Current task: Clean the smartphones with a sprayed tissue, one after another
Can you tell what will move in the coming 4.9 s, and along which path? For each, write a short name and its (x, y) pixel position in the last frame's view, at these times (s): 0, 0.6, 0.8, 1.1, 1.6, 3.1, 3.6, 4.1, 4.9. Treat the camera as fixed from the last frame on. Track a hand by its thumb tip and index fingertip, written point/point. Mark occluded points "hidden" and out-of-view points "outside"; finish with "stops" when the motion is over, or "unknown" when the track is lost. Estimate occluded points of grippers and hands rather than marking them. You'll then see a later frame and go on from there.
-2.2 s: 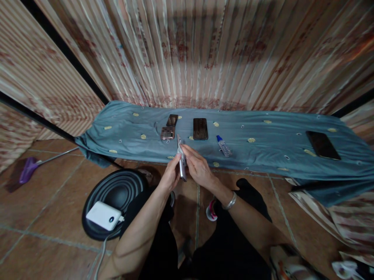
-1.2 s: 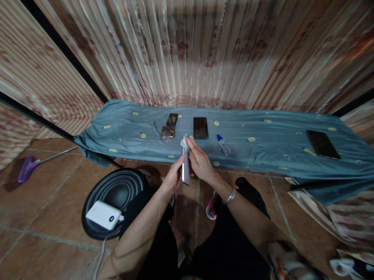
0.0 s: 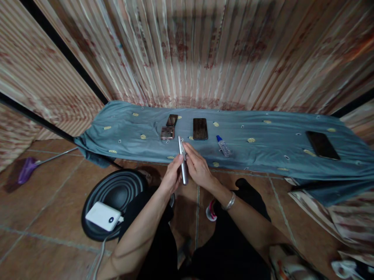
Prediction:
silver-lilac smartphone: (183, 161) (183, 161) (186, 163) (189, 165) (186, 164) (189, 164) (191, 165) (189, 164) (182, 160)
white tissue: (183, 148) (183, 143) (185, 144) (188, 138) (190, 146) (187, 144) (189, 143) (191, 148) (181, 151)
left hand: (184, 155)/(187, 154) (185, 156)/(186, 153) (188, 158)/(188, 154) (191, 161)/(192, 156) (188, 159)/(191, 161) (190, 158)/(194, 159) (193, 159)/(196, 159) (190, 158)/(193, 160) (180, 151)/(185, 153)
right hand: (188, 157)/(180, 143) (189, 156)/(180, 144) (190, 155)/(183, 141) (193, 151)/(187, 137) (192, 151)/(186, 139) (193, 155)/(185, 139) (194, 152)/(188, 137) (193, 152)/(187, 139) (188, 159)/(179, 148)

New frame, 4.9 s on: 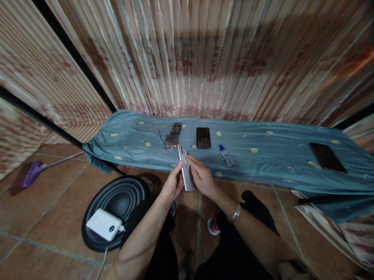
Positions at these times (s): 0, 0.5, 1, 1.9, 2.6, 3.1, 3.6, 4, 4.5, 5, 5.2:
silver-lilac smartphone: (186, 169) (185, 169) (188, 171) (195, 175) (195, 175) (192, 175) (189, 172) (194, 175) (189, 172) stops
white tissue: (185, 160) (185, 165) (186, 157) (190, 156) (194, 157) (193, 158) (190, 162) (194, 158) (189, 160) (194, 158) (193, 158)
left hand: (184, 160)/(189, 162) (183, 159)/(187, 162) (187, 161)/(193, 163) (195, 167)/(200, 171) (195, 168)/(199, 173) (192, 168)/(195, 171) (188, 163)/(192, 165) (192, 167)/(198, 171) (185, 162)/(191, 163) (189, 166)/(196, 166) (188, 165)/(194, 165)
right hand: (191, 168)/(183, 157) (190, 170)/(180, 160) (192, 168)/(182, 156) (197, 163)/(189, 150) (198, 163)/(191, 148) (196, 163)/(190, 150) (194, 168)/(186, 154) (198, 164)/(190, 149) (194, 167)/(185, 153) (198, 163)/(190, 149) (197, 164)/(190, 150)

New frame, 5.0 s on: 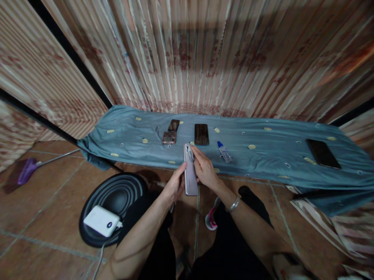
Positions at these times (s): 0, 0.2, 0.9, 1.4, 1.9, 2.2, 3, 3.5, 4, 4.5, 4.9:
silver-lilac smartphone: (190, 170) (189, 169) (187, 167) (184, 163) (184, 163) (178, 159) (171, 157) (175, 159) (186, 165) (195, 170) (197, 173)
white tissue: (191, 154) (190, 154) (186, 156) (184, 160) (185, 159) (181, 160) (181, 163) (188, 173) (191, 162) (195, 158) (194, 151)
left hand: (187, 163)/(193, 162) (186, 162)/(192, 161) (186, 158)/(190, 160) (184, 158)/(187, 161) (185, 157)/(187, 160) (178, 153)/(181, 158) (164, 149)/(173, 152) (173, 152)/(178, 156) (188, 163)/(190, 159) (198, 169)/(187, 154) (203, 176)/(190, 158)
right hand: (196, 160)/(188, 145) (195, 160)/(187, 146) (191, 165)/(182, 152) (191, 168)/(180, 156) (191, 168)/(180, 156) (189, 171)/(178, 161) (187, 173)/(177, 163) (186, 167)/(180, 163) (190, 160)/(187, 157) (193, 156)/(189, 154) (195, 153)/(191, 151)

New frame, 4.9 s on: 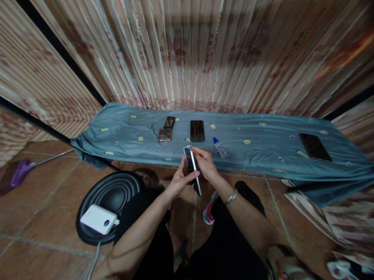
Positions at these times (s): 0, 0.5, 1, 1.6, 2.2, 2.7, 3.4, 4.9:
silver-lilac smartphone: (192, 169) (191, 169) (185, 165) (185, 161) (180, 158) (175, 156) (180, 160) (180, 167)
white tissue: (189, 148) (189, 148) (188, 156) (193, 155) (190, 156) (185, 166) (196, 148) (179, 148)
left hand: (198, 172)/(185, 155) (200, 171)/(191, 155) (194, 164)/(186, 153) (179, 154)/(180, 149) (173, 150)/(175, 146) (166, 149)/(168, 145) (171, 151)/(177, 152) (174, 157)/(178, 155)
right hand: (190, 149)/(186, 148) (192, 150)/(188, 147) (188, 155)/(186, 149) (190, 152)/(188, 152) (186, 155)/(184, 155) (181, 161)/(179, 159) (198, 152)/(191, 146) (175, 158)/(168, 152)

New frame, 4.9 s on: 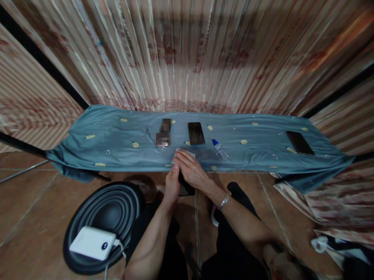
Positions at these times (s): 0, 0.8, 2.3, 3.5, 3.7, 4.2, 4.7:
silver-lilac smartphone: (186, 173) (197, 170) (196, 164) (191, 163) (189, 162) (196, 163) (194, 158)
white tissue: (182, 154) (194, 153) (197, 148) (186, 149) (184, 153) (191, 145) (196, 146)
left hand: (179, 163)/(182, 161) (190, 162)/(194, 159) (188, 156)/(192, 153) (187, 155)/(191, 152) (184, 156)/(188, 153) (193, 156)/(194, 152) (188, 151)/(193, 147)
right hand: (179, 165)/(171, 159) (199, 162)/(191, 150) (202, 151)/(196, 144) (193, 155)/(185, 144) (190, 158)/(182, 147) (198, 152)/(192, 139) (201, 153)/(196, 140)

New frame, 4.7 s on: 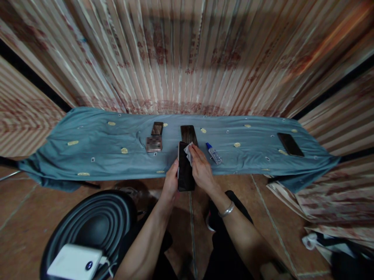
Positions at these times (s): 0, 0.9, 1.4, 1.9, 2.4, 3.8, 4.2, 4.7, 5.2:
silver-lilac smartphone: (186, 166) (170, 162) (170, 162) (174, 163) (178, 165) (193, 175) (191, 173) (188, 170) (177, 165)
white tissue: (188, 152) (176, 170) (175, 175) (169, 179) (171, 176) (189, 153) (191, 153) (192, 154) (183, 164)
left hand: (180, 158)/(185, 154) (161, 158)/(171, 155) (161, 157)/(170, 156) unknown
right hand: (193, 160)/(188, 146) (184, 177)/(173, 165) (182, 180)/(172, 170) (175, 186)/(166, 177) (176, 182)/(167, 171) (195, 160)/(189, 148) (196, 159)/(191, 147) (196, 159)/(192, 149) (188, 171)/(182, 160)

